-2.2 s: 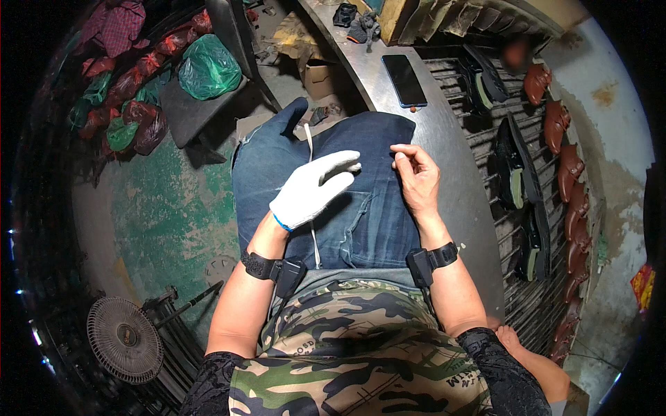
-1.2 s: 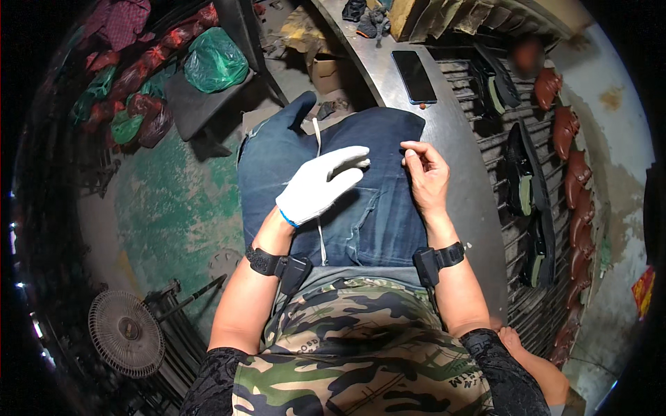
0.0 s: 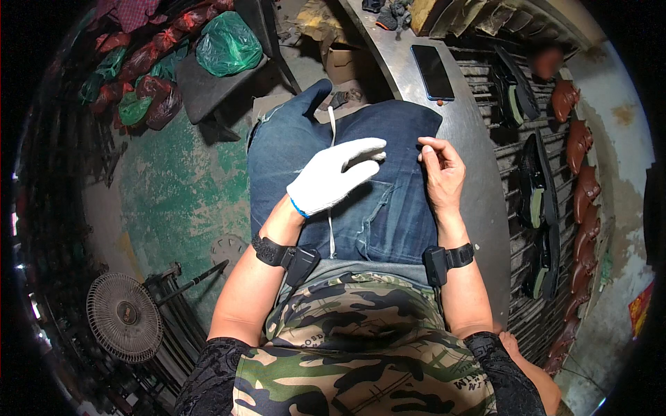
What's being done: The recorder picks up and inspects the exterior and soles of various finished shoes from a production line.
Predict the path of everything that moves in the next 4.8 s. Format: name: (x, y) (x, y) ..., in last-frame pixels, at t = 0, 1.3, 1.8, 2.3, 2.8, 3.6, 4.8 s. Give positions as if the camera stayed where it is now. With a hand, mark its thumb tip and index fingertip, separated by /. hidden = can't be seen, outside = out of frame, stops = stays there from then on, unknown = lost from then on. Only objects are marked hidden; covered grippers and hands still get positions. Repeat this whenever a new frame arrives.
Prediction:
black rubber sole: (553, 260) (553, 260) (553, 260) (553, 260) (550, 244) (496, 169) (381, 131)
black rubber sole: (547, 177) (547, 177) (547, 177) (547, 177) (547, 177) (547, 177) (557, 153)
black rubber sole: (520, 84) (520, 84) (520, 84) (520, 84) (520, 84) (520, 84) (515, 145)
right hand: (423, 147)/(419, 140) (421, 149)/(418, 141) (417, 150)/(414, 142) (448, 154)/(448, 145) (541, 259)/(555, 255) (535, 203)/(561, 190) (500, 194)/(517, 176)

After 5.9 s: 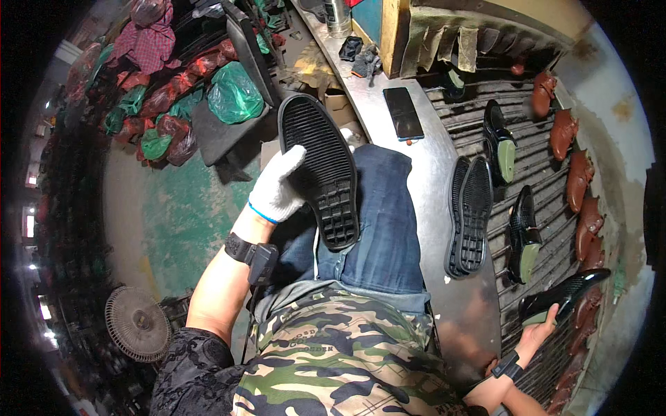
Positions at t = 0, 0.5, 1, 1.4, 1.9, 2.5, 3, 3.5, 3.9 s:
black rubber sole: (321, 172) (297, 127) (295, 148) (295, 134) (286, 132) (343, 151) (334, 161) (301, 169) (294, 204)
glossy black loafer: (562, 295) (526, 238) (429, 218) (389, 209) (378, 208) (375, 207) (369, 207) (293, 186) (303, 202)
left hand: (291, 133)/(331, 128) (275, 87)/(327, 83) (321, 127)/(350, 109) (336, 129)/(357, 105) (332, 138)/(363, 106) (367, 183)/(369, 119) (373, 188)/(383, 110) (333, 242)/(344, 222) (317, 212)/(267, 154)
right hand: (550, 306)/(549, 301) (532, 286)/(521, 210) (397, 290)/(456, 212) (360, 288)/(418, 207) (356, 288)/(411, 205) (359, 288)/(409, 207) (393, 281)/(401, 176) (344, 159)/(339, 161) (315, 258)/(382, 141)

